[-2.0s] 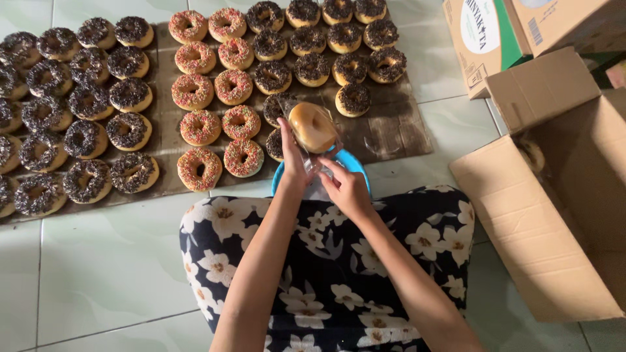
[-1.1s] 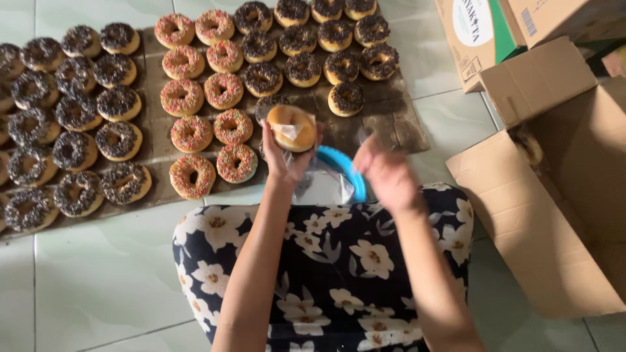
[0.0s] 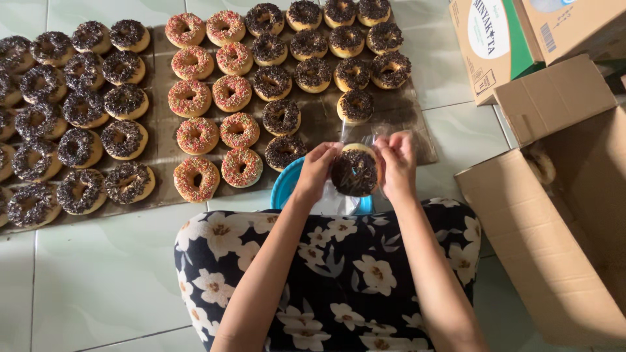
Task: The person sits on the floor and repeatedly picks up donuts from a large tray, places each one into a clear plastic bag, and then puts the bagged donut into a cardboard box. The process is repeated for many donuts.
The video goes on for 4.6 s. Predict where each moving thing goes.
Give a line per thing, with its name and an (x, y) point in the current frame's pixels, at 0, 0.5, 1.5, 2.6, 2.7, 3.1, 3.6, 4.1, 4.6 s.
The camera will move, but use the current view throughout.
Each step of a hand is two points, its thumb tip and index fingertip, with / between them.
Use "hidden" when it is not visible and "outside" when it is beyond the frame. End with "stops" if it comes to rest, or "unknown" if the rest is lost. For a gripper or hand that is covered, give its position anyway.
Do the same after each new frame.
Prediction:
chocolate sprinkle donut: (355, 170) (348, 170) (361, 166) (466, 131) (592, 131) (602, 144) (548, 152) (558, 157) (558, 157)
clear plastic bag: (356, 164) (348, 162) (359, 166) (462, 129) (591, 126) (601, 143) (547, 152) (559, 159) (559, 159)
blue plastic basket: (322, 194) (322, 194) (322, 194) (322, 194) (322, 194) (320, 189) (320, 187) (332, 172) (331, 168)
left hand: (334, 148)/(341, 150) (327, 138)/(327, 141) (329, 140)/(327, 143) (282, 139)/(289, 137) (290, 144)/(287, 141) (284, 173)/(264, 161) (283, 175)/(277, 175) (294, 168)/(287, 165) (293, 170)/(287, 170)
right hand: (380, 145)/(388, 146) (378, 152)/(377, 148) (384, 137)/(381, 142) (437, 138)/(450, 121) (534, 137)/(564, 119) (575, 152)/(591, 146) (529, 147)/(526, 142) (589, 133)/(587, 142) (601, 143)/(587, 142)

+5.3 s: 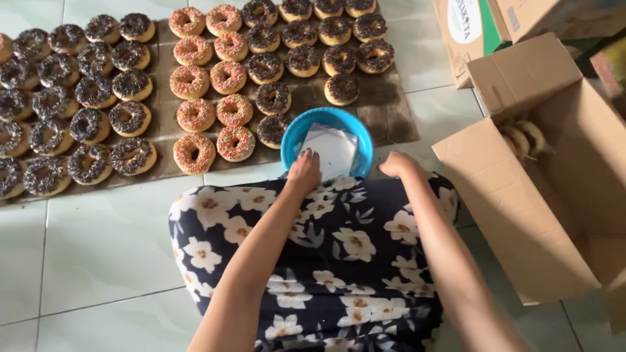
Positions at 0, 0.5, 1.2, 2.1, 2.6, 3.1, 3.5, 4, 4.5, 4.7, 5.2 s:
clear plastic bag: hidden hidden (324, 152) (329, 152) (373, 133) (334, 156) (317, 153) (325, 142) (340, 127) (322, 132) (319, 132)
left hand: (314, 172)/(313, 162) (318, 172)/(319, 173) (320, 165)/(321, 166) (313, 144)/(308, 151) (321, 152)/(302, 133) (331, 150)/(320, 130) (312, 136)/(321, 145) (332, 141)/(333, 144) (347, 145)/(329, 99) (309, 103)/(307, 93) (311, 113)/(314, 106)
right hand: (383, 167)/(390, 158) (332, 164)/(334, 157) (335, 152)/(351, 143) (359, 140)/(361, 146) (394, 134)/(389, 134) (357, 143)/(353, 146) (322, 156)/(323, 143) (316, 165)/(318, 154) (314, 144)/(328, 102) (305, 149)/(320, 102) (291, 161)/(306, 110)

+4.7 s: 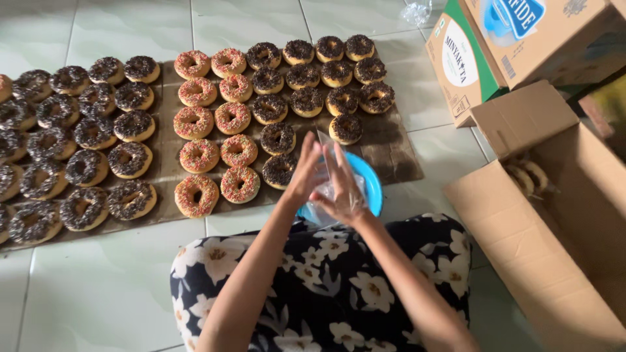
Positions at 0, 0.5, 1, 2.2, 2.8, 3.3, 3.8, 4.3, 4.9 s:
chocolate sprinkle donut: (377, 97) (377, 97) (377, 97) (380, 116) (338, 183) (333, 182) (332, 175) (322, 165) (275, 154)
clear plastic bag: (331, 176) (328, 175) (278, 150) (284, 159) (299, 171) (329, 181) (333, 181) (323, 167) (274, 156)
left hand: (318, 148)/(312, 135) (318, 156)/(320, 146) (245, 137)/(260, 133) (247, 148)/(270, 145) (263, 160)/(274, 152) (314, 172)/(324, 168) (329, 182)/(338, 174) (324, 176)/(328, 168) (228, 166)/(269, 146)
right hand: (315, 196)/(328, 147) (302, 209)/(315, 154) (366, 147)/(369, 142) (399, 122)/(397, 113) (338, 198)/(374, 163) (325, 202)/(363, 167) (328, 199)/(368, 169) (360, 178)/(355, 180) (321, 204)/(312, 211)

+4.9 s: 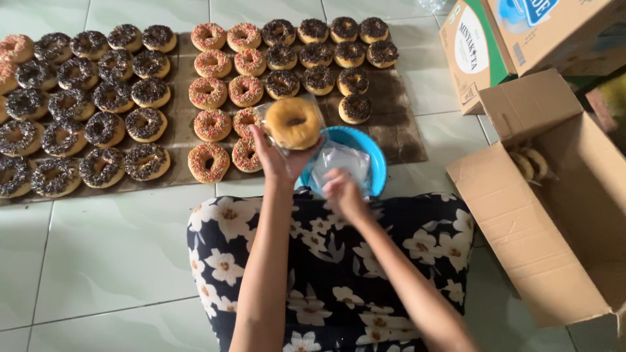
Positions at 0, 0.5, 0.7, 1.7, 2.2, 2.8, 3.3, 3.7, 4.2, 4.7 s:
chocolate sprinkle donut: (292, 123) (295, 127) (290, 131) (291, 142) (307, 149) (345, 171) (338, 169) (338, 166) (339, 163) (353, 170)
clear plastic bag: (291, 125) (295, 128) (290, 135) (291, 145) (309, 152) (345, 164) (340, 170) (339, 167) (340, 168) (351, 171)
left hand: (248, 131)/(287, 115) (258, 123)/(293, 108) (254, 129)/(287, 114) (262, 138)/(295, 131) (281, 143)/(310, 137) (325, 151)/(328, 154) (316, 144)/(318, 148) (317, 141)/(316, 146) (316, 141)/(312, 146) (332, 149)/(326, 145)
right hand: (332, 176)/(324, 183) (292, 231)/(292, 230) (300, 232)/(300, 232) (325, 204)/(333, 208) (336, 169)/(337, 155) (368, 152)/(374, 149) (363, 160)/(362, 154) (364, 160)/(361, 156) (363, 158)/(358, 151) (377, 146)/(374, 151)

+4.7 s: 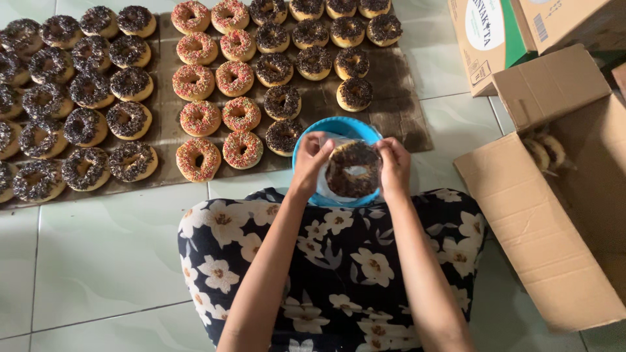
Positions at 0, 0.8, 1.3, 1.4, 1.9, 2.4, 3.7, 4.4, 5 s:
chocolate sprinkle donut: (353, 169) (340, 147) (579, 113) (621, 109) (543, 138) (537, 135) (545, 166) stops
clear plastic bag: (351, 169) (340, 144) (570, 103) (616, 113) (543, 138) (538, 135) (547, 168) stops
open cardboard box: (571, 194) (571, 194) (571, 194) (571, 194) (571, 194) (571, 194) (571, 194) (560, 213) (548, 213)
left hand: (331, 145)/(325, 140) (326, 144)/(332, 141) (331, 160)/(321, 156) (334, 162)/(323, 153) (325, 170)/(322, 149) (325, 173)/(318, 158) (314, 150)/(315, 146) (321, 157)/(316, 144) (334, 159)/(334, 160)
right hand: (379, 141)/(376, 146) (350, 149)/(344, 142) (576, 109)/(586, 106) (614, 109)/outside (550, 132)/(548, 130) (557, 139)/(553, 140) (491, 164)/(527, 147) (459, 162)/(475, 166) (362, 159)/(365, 145)

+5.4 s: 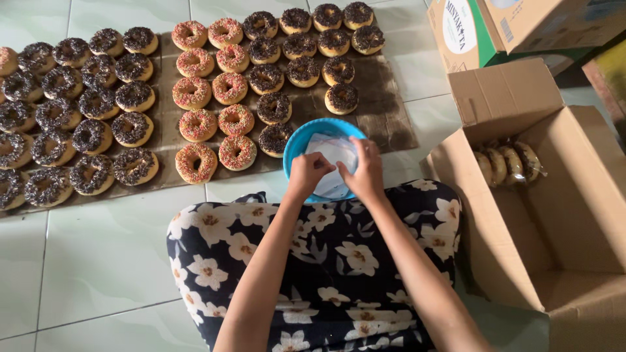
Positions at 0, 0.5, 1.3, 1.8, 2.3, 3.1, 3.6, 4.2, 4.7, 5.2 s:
chocolate sprinkle donut: (341, 99) (341, 99) (341, 99) (341, 99) (341, 99) (341, 99) (329, 106) (327, 120) (320, 151) (327, 145)
clear plastic bag: (331, 161) (335, 165) (337, 173) (337, 163) (323, 144) (295, 120) (293, 121) (289, 120) (310, 149) (326, 151)
left hand: (331, 169)/(326, 168) (330, 165)/(325, 157) (348, 172)/(348, 167) (308, 136)/(315, 130) (294, 121)/(305, 119) (261, 115)/(273, 116) (259, 118)/(273, 120) (250, 124)/(266, 126) (302, 142)/(296, 133) (325, 154)/(337, 147)
right hand: (343, 164)/(353, 141) (356, 161)/(356, 153) (326, 196)/(328, 169) (324, 173)/(326, 144) (333, 163)/(339, 144) (348, 125)/(361, 96) (330, 126)/(348, 83) (341, 124)/(347, 94) (316, 167)/(346, 125) (327, 168)/(360, 134)

